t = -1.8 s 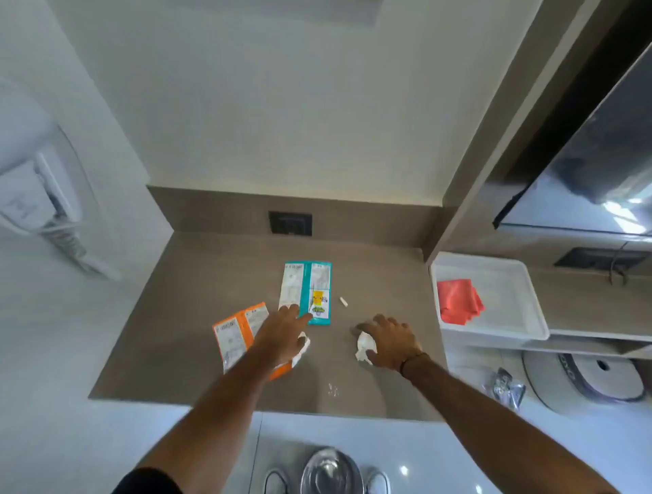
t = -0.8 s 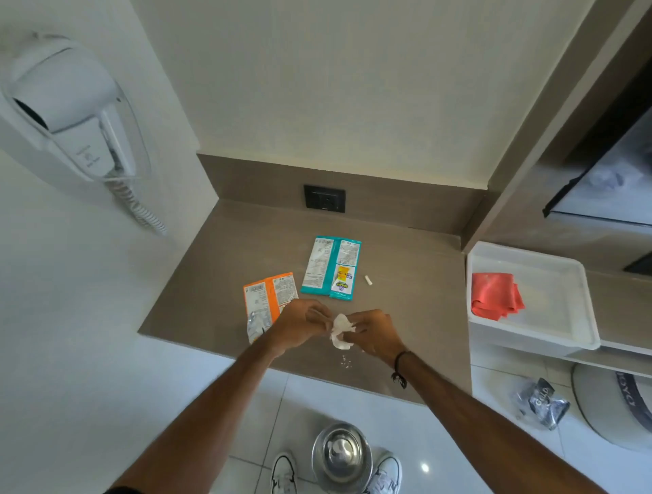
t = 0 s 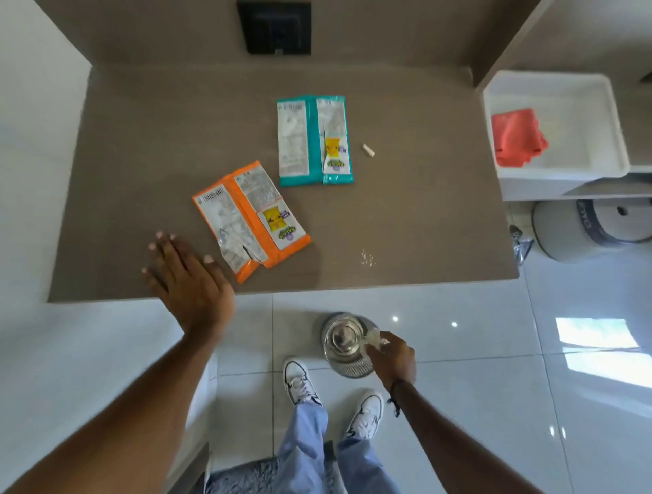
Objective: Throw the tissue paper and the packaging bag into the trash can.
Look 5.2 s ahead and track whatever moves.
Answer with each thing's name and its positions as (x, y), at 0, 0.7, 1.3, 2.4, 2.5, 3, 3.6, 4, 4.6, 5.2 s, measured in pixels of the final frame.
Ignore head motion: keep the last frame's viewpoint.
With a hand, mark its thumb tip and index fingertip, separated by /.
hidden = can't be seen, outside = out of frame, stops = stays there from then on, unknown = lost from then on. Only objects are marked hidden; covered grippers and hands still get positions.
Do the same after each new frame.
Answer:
orange snack packet: (252, 220) (252, 220) (249, 225) (309, 188) (304, 204) (355, 293) (358, 337) (347, 341) stops
teal snack packet: (315, 141) (315, 141) (315, 141) (319, 154) (318, 170) (403, 307) (380, 332) (375, 340) stops
small white paper roll: (368, 150) (368, 150) (368, 150) (368, 150) (368, 150) (368, 150) (368, 150) (368, 150) (368, 150) (387, 216)
left hand: (201, 261)/(172, 244) (204, 260)/(172, 242) (213, 222)/(207, 233) (299, 166)/(300, 153) (299, 182)/(302, 168) (292, 224)/(276, 208) (288, 236)/(270, 208) stops
right hand: (367, 346)/(371, 335) (364, 339)/(359, 338) (256, 211)/(264, 204) (325, 162)/(350, 136) (321, 166)/(346, 117) (399, 271)/(391, 265) (388, 342)/(383, 339) (387, 348)/(380, 342) (379, 164)/(388, 141) (381, 216)/(391, 218)

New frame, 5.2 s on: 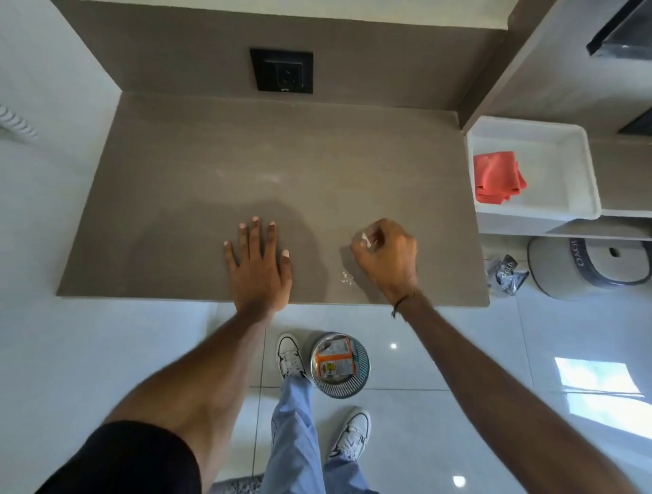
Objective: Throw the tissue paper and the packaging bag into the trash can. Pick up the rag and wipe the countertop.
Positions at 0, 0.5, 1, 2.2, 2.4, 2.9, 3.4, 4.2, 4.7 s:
small white paper roll: (366, 240) (364, 361) hidden hidden hidden hidden hidden hidden hidden
red rag: (497, 176) (497, 176) (497, 176) (495, 182) (510, 170) (432, 209) stops
round metal trash can: (339, 365) (339, 365) (339, 365) (339, 365) (339, 365) (339, 365) (339, 365) (340, 365) (343, 401)
left hand: (280, 250)/(266, 223) (280, 251)/(264, 225) (282, 254)/(268, 228) (489, 182)/(492, 151) (515, 164)/(507, 144) (425, 203)/(419, 178) (370, 321)/(374, 317) (315, 376)/(311, 371) (310, 398)/(306, 391)
right hand: (360, 240)/(368, 242) (361, 364)/(364, 358) (410, 337)/(409, 337) (500, 179)/(507, 179) (517, 169)/(517, 171) (455, 202)/(458, 208) (415, 332)/(417, 332) (364, 369)/(362, 369) (381, 392)/(377, 387)

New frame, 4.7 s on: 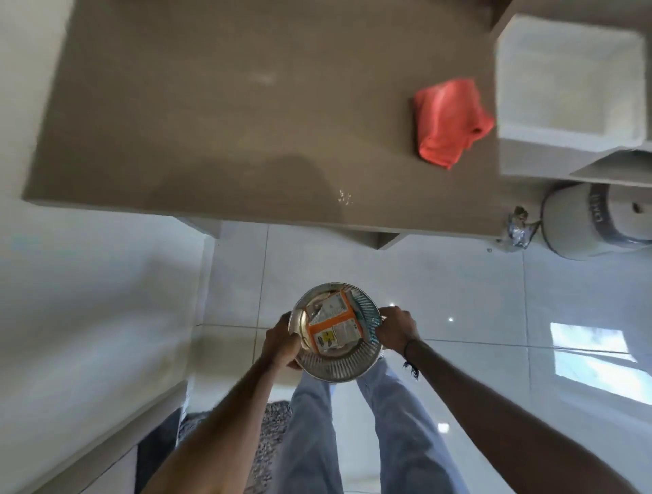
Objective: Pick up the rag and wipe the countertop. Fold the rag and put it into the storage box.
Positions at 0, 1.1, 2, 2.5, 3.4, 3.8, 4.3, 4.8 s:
red rag: (449, 121) (450, 115) (409, 142) (318, 234) (386, 158) stops
round metal trash can: (335, 332) (307, 278) (305, 292) (299, 289) (323, 287) (329, 300) (333, 312) (338, 304)
left hand: (301, 327)/(298, 322) (270, 275)/(271, 285) (263, 294)/(266, 295) (267, 292)/(259, 291) (292, 297)/(287, 290) (298, 300)/(296, 305) (310, 316)/(310, 315) (311, 326)/(316, 316)
right hand: (375, 325)/(372, 320) (415, 137)/(427, 89) (397, 165)/(391, 160) (349, 218)/(332, 200) (371, 288)/(373, 276) (362, 301)/(364, 289) (359, 319)/(360, 308) (366, 314)/(364, 307)

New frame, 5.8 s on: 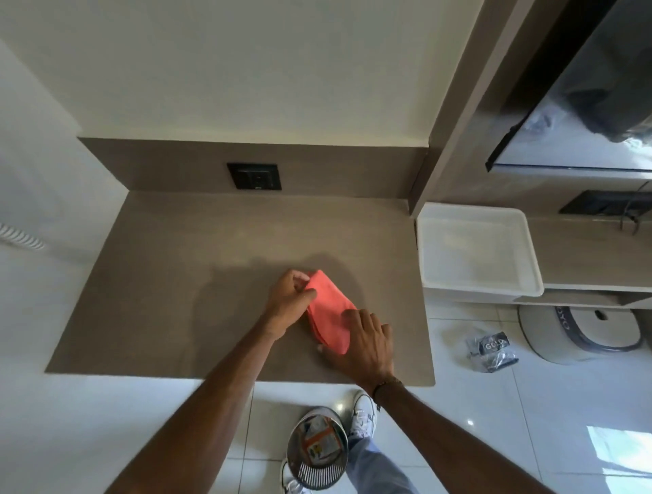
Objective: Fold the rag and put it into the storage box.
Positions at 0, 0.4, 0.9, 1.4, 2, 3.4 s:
red rag: (329, 311) (330, 307) (329, 309) (325, 316) (349, 293) (447, 262)
left hand: (313, 292)/(312, 281) (317, 271)/(325, 263) (301, 279)/(281, 263) (314, 311)/(313, 298) (331, 274)/(342, 270) (407, 283)/(393, 251)
right hand: (323, 347)/(345, 319) (335, 326)/(339, 312) (341, 318)/(353, 303) (329, 313)/(331, 311) (380, 265)/(369, 271) (454, 251)/(467, 235)

